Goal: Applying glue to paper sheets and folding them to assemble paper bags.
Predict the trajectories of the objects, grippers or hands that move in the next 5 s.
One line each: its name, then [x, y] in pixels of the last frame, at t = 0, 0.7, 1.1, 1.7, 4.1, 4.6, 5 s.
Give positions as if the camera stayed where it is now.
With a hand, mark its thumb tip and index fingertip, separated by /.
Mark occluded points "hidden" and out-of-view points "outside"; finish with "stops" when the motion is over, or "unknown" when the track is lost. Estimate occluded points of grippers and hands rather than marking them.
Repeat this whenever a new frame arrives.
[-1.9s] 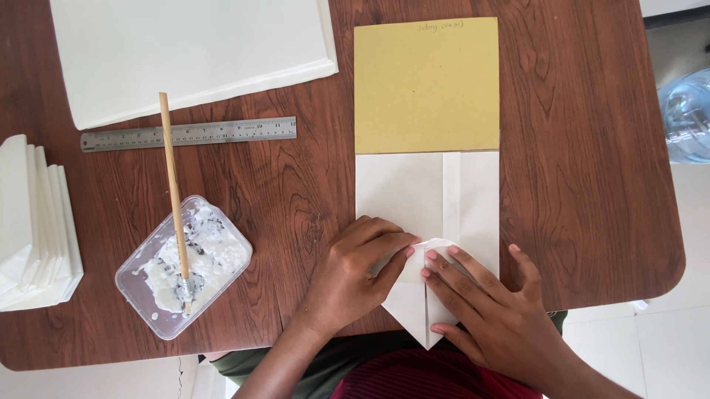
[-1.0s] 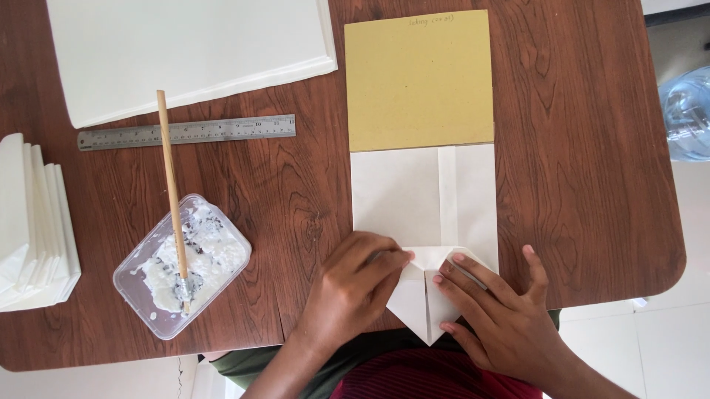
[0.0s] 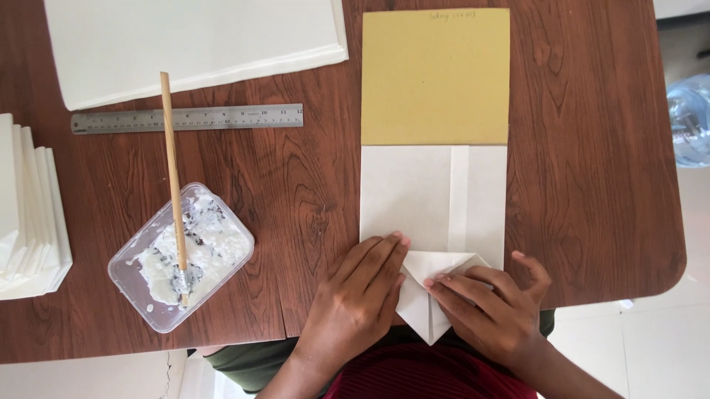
white paper bag: [433, 227] [431, 230] [431, 235] [427, 223] [481, 192] stops
wooden glue brush: [175, 190] [175, 190] [175, 190] [175, 190] hidden [389, 238] [475, 201]
left hand: [400, 273]/[406, 242] [413, 306]/[407, 254] [430, 355]/[409, 273] outside/[411, 279] [162, 317]/[85, 281] [175, 320]/[83, 277] [161, 364]/outside
right hand: [439, 280]/[429, 285] [433, 327]/[426, 287] [445, 375]/[454, 303] [421, 358]/[419, 297] unknown

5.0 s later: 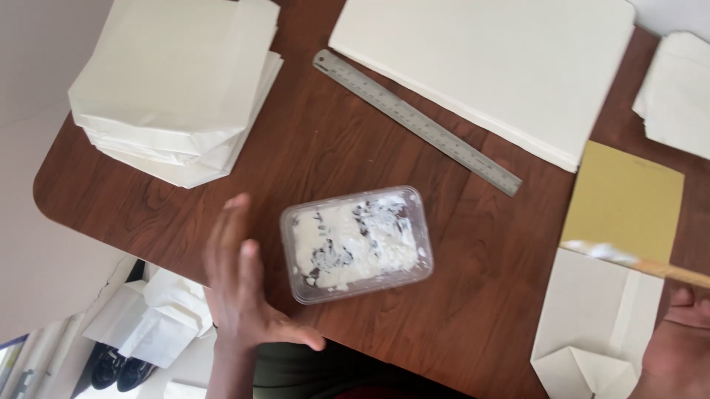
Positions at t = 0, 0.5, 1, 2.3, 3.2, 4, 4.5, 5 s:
white paper bag: [597, 330] [597, 330] [597, 330] [526, 219] [528, 216] stops
yellow cardboard template: [617, 244] [617, 244] [617, 244] [569, 140] [561, 143] stops
wooden glue brush: [609, 346] [709, 360] [699, 390] [705, 288] [689, 391] [676, 395] [689, 383] outside
left hand: [329, 350]/[250, 251] [597, 385]/[581, 305] [659, 373]/[586, 285] [523, 276]/[561, 266] [578, 295]/[613, 287] [580, 294]/[617, 285] [580, 295]/[621, 281] [580, 297]/[615, 274]

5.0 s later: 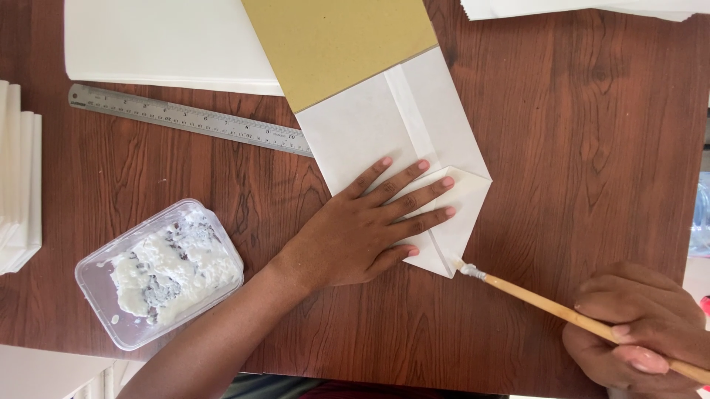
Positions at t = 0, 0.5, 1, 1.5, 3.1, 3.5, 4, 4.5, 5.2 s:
white paper bag: [398, 157] [400, 158] [401, 157] [403, 158] hidden [448, 211] [401, 249] [395, 293] [393, 299]
yellow cardboard template: [361, 63] [361, 63] [361, 63] [361, 63] [361, 63] [361, 63] [374, 145] [402, 199] [396, 194]
wooden glue brush: [579, 320] [582, 322] [578, 313] [588, 312] [228, 205] [203, 207] stops
right hand: [648, 341]/[637, 345] [646, 341]/[633, 341] [633, 331]/[614, 320] [680, 343]/[652, 324] [187, 221]/[202, 227] [230, 212]/[274, 237] [459, 330]/[449, 306] [425, 393]/[423, 396] [414, 398]/outside

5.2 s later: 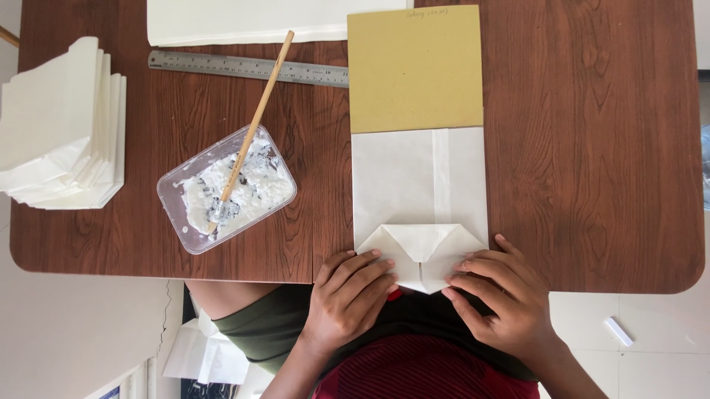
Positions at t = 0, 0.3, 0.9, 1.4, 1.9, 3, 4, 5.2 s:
white paper bag: [420, 208] [419, 204] [417, 201] [415, 196] [415, 198] [413, 195] [410, 193] [411, 200]
left hand: [392, 279]/[392, 278] [405, 277]/[395, 267] [401, 260]/[393, 262] [412, 241]/[388, 238] [409, 242]/[393, 216] [404, 241]/[388, 215] [402, 240]/[387, 215] [392, 242]/[384, 222]
right hand: [448, 282]/[452, 282] [451, 270]/[457, 271] [431, 253]/[442, 260] [415, 252]/[444, 241] [423, 250]/[441, 214] [416, 259]/[441, 216] [387, 268]/[427, 215] [395, 257]/[410, 184]

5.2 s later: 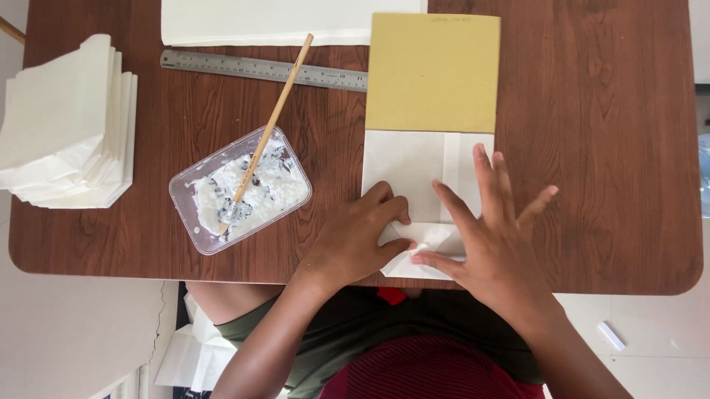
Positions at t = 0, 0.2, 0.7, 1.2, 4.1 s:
white paper bag: [428, 203] [424, 202] [428, 215] [450, 245] [51, 84]
yellow cardboard template: [430, 119] [430, 119] [423, 131] [429, 162] hidden
left hand: [408, 244]/[401, 224] [402, 249]/[406, 220] [389, 287]/[395, 270] [417, 347]/[416, 332] outside
right hand: [412, 259]/[429, 187] [423, 259]/[439, 219] [442, 320]/[450, 294] [460, 309]/[463, 351] unknown

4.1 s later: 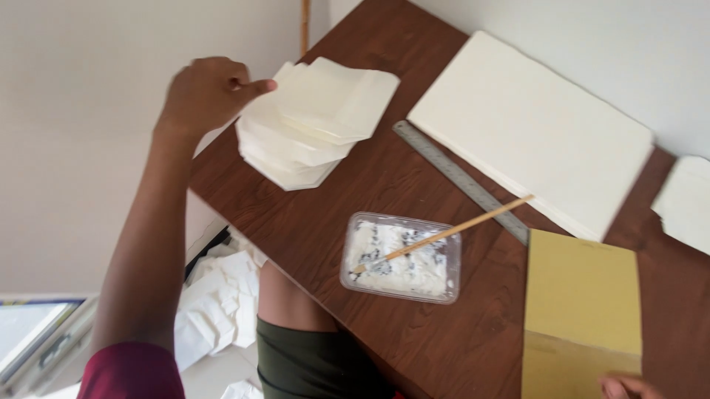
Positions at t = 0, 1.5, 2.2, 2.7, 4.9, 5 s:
white paper sheet: hidden [519, 129] outside outside outside outside
left hand: [276, 83]/[234, 99] [437, 98]/[425, 85] outside outside outside/[555, 392] outside/[554, 394]

